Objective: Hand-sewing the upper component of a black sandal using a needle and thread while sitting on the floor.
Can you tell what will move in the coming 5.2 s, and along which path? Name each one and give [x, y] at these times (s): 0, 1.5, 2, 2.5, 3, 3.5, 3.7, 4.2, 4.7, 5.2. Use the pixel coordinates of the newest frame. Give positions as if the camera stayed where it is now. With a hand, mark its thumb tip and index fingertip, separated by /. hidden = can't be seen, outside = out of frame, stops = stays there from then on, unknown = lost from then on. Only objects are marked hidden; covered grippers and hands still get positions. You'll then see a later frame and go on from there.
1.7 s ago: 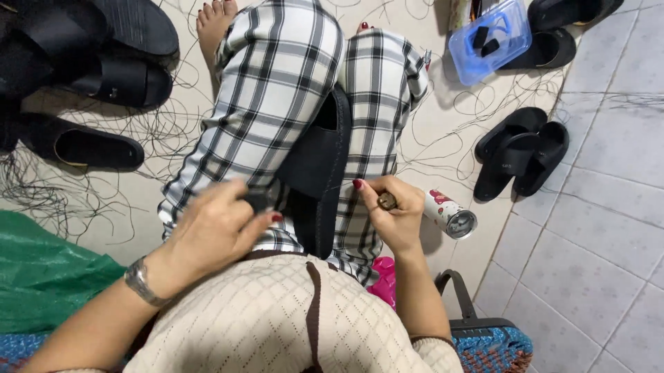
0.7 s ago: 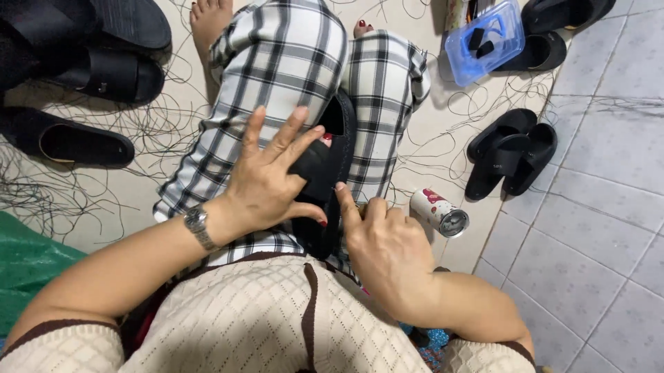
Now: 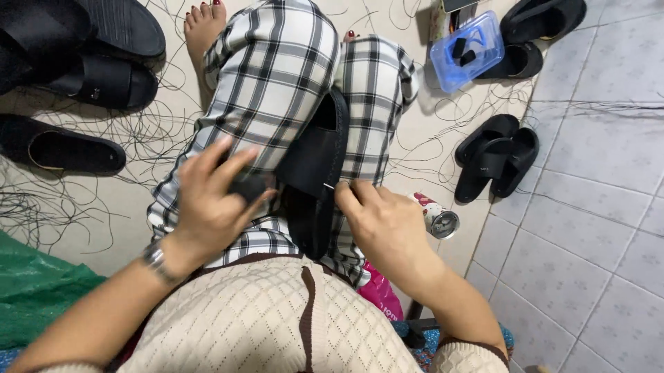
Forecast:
black slide sandal: [314, 173] [314, 173] [314, 173] [314, 173] [314, 173] [314, 173] [314, 173] [317, 166] [318, 166] [323, 145]
sewing awl: [340, 190] [365, 202] [342, 210] [642, 256] [391, 200] [393, 182] [385, 184] [363, 191] [343, 179] [375, 163]
thin black thread: hidden [330, 195] [273, 192] [309, 192] [348, 191] [346, 180] [351, 177] hidden hidden hidden
left hand: [283, 199]/[260, 193] [238, 206]/[239, 185] [253, 211]/[247, 187] [207, 195]/[207, 204] [284, 205]/[276, 185] [232, 240]/[222, 258] [90, 136]/[61, 137] [314, 215]/[313, 140] [321, 207]/[291, 163] [304, 226]/[289, 196]
right hand: [357, 201]/[345, 182] [341, 203]/[350, 188] [355, 197]/[345, 179] [643, 248]/[640, 253] [367, 205]/[360, 209] [363, 179]/[363, 173] [386, 200]/[377, 171] [369, 202]/[342, 171] [345, 193]/[330, 171] [368, 168]/[361, 155]

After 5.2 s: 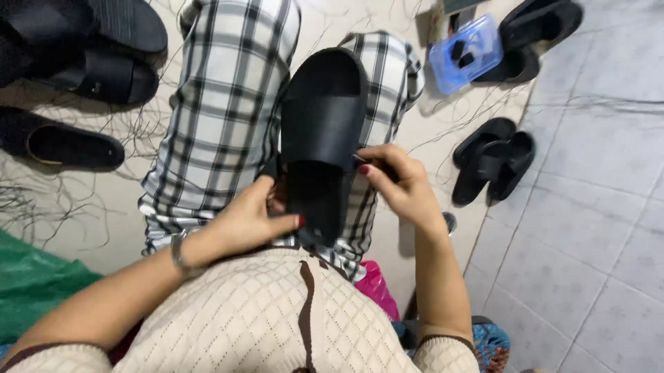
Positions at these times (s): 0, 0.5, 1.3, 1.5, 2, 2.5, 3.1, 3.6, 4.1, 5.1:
sewing awl: [373, 164] [347, 168] [342, 185] [349, 181] [377, 194] [346, 190] [563, 184] [472, 156] [377, 184] [360, 173]
thin black thread: hidden [279, 190] [317, 185] [325, 183] [347, 181] [270, 178] [401, 176] [405, 162] [340, 186] hidden
left hand: [301, 225]/[287, 195] [249, 211]/[256, 188] [271, 204]/[275, 193] [256, 199]/[259, 170] [221, 183]/[227, 158] [242, 195]/[242, 178] [150, 159]/[128, 167] [251, 206]/[242, 204] [275, 216]/[302, 185] [302, 205]/[308, 114]
right hand: [366, 169]/[359, 155] [352, 182]/[353, 182] [355, 202]/[346, 176] [363, 195]/[360, 169] [351, 197]/[360, 176] [357, 178]/[343, 159] [564, 187]/[586, 165] [476, 161]/[473, 145] [351, 186]/[350, 185] [362, 184]/[341, 158]

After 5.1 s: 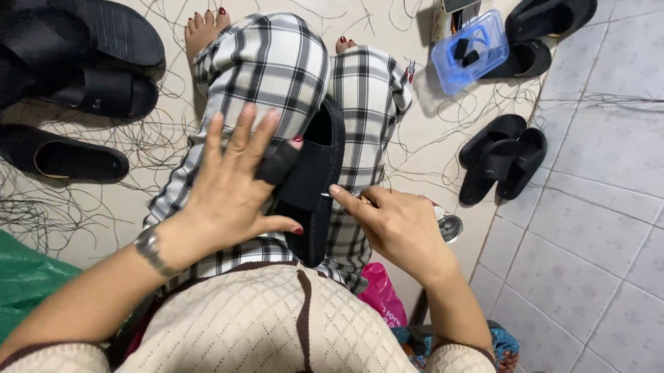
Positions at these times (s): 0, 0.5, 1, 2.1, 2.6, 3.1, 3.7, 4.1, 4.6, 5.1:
sewing awl: [355, 198] [329, 193] [326, 192] [330, 198] hidden hidden hidden [349, 218] [353, 216] [356, 214]
thin black thread: hidden hidden hidden hidden hidden hidden [353, 208] [331, 206] [350, 197] [349, 208]
left hand: [299, 227]/[300, 139] [315, 217]/[305, 162] [313, 214]/[296, 168] [300, 212]/[296, 210] [287, 205]/[286, 202] [280, 240]/[283, 226] [280, 223]/[280, 217] [233, 220]/[228, 199] [228, 220]/[222, 202] [250, 219]/[240, 226]
right hand: [358, 208]/[335, 184] [355, 212]/[332, 187] [344, 211]/[331, 184] [350, 205]/[342, 204] [344, 213]/[333, 193] [294, 226]/[295, 227] [398, 246]/[389, 224] [339, 220]/[336, 214] [379, 199]/[368, 181] [501, 202]/[501, 184]

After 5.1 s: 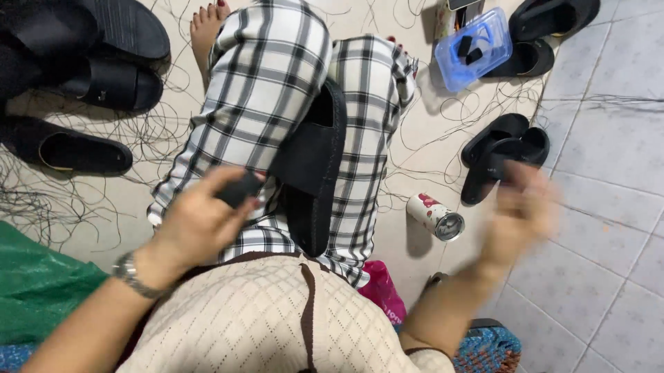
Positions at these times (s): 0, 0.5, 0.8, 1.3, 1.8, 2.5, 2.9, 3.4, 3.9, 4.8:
black slide sandal: [310, 168] [310, 168] [310, 168] [316, 162] [318, 164] [315, 159] [333, 150] [314, 159] stops
sewing awl: [359, 195] [363, 194] [360, 184] [358, 177] [352, 174] [338, 169] [384, 158] [341, 164] [331, 167] [374, 207]
thin black thread: [352, 190] [351, 201] [342, 177] hidden hidden hidden [328, 176] hidden hidden [340, 184]
left hand: [254, 201]/[244, 207] [273, 212]/[253, 222] [213, 227]/[218, 233] [308, 211]/[313, 115] [317, 206]/[300, 146] [319, 200]/[301, 157] [311, 243]/[287, 204] [240, 216]/[245, 201] [276, 205]/[279, 198] [220, 186]/[219, 166]
right hand: [508, 189]/[507, 169] [331, 182]/[332, 185] [350, 184]/[351, 160] [369, 190]/[340, 161] [369, 194]/[340, 161] [346, 172]/[339, 150] [384, 150]/[370, 146] [350, 171]/[342, 160] [345, 182]/[333, 164] [345, 198]/[347, 193]

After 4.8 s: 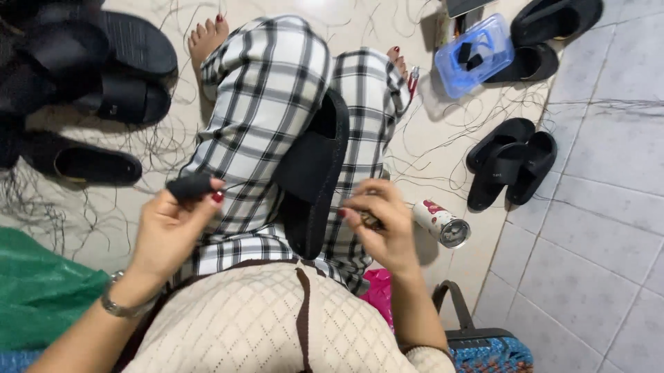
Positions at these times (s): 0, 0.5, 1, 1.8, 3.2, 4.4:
sewing awl: [370, 219] [382, 221] [394, 229] hidden [334, 190] [388, 211]
thin black thread: [337, 197] [338, 197] [350, 205] [344, 191] hidden [342, 200]
left hand: [219, 201]/[217, 182] [240, 207]/[240, 189] [241, 206]/[240, 190] [203, 185]/[188, 177] [325, 218]/[319, 154] [192, 183]/[192, 168]
right hand: [342, 211]/[344, 205] [349, 231]/[353, 233] [369, 231]/[371, 239] [365, 206]/[360, 191] [345, 196]/[343, 191] [369, 221]/[365, 223]

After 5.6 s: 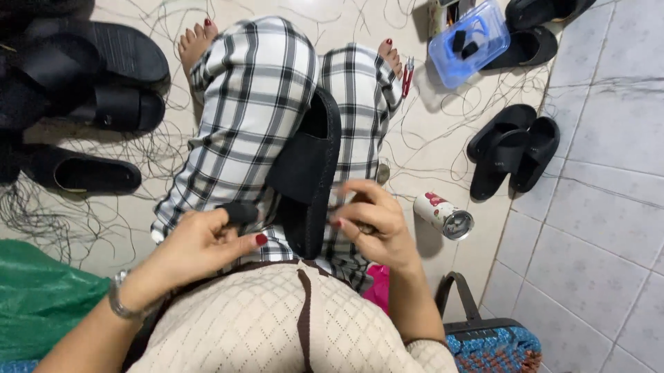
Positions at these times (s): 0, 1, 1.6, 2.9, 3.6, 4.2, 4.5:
black slide sandal: [306, 174] [300, 151] [303, 166] [310, 175] [302, 175] [298, 172] [295, 182]
sewing awl: [364, 226] [326, 201] [464, 186] [344, 164] hidden hidden hidden
thin black thread: [334, 205] [337, 157] [383, 168] hidden hidden hidden [342, 186]
left hand: [262, 244]/[234, 253] [315, 240]/[304, 229] [104, 150]/[72, 169] [312, 208]/[279, 171] [308, 208]/[268, 186] [280, 199]/[281, 193] [269, 209]/[265, 195]
right hand: [335, 222]/[330, 222] [312, 202]/[334, 140] [441, 179]/[462, 164] [354, 173]/[322, 159] [327, 189]/[311, 156] [333, 166]/[323, 168] [396, 212]/[372, 192]

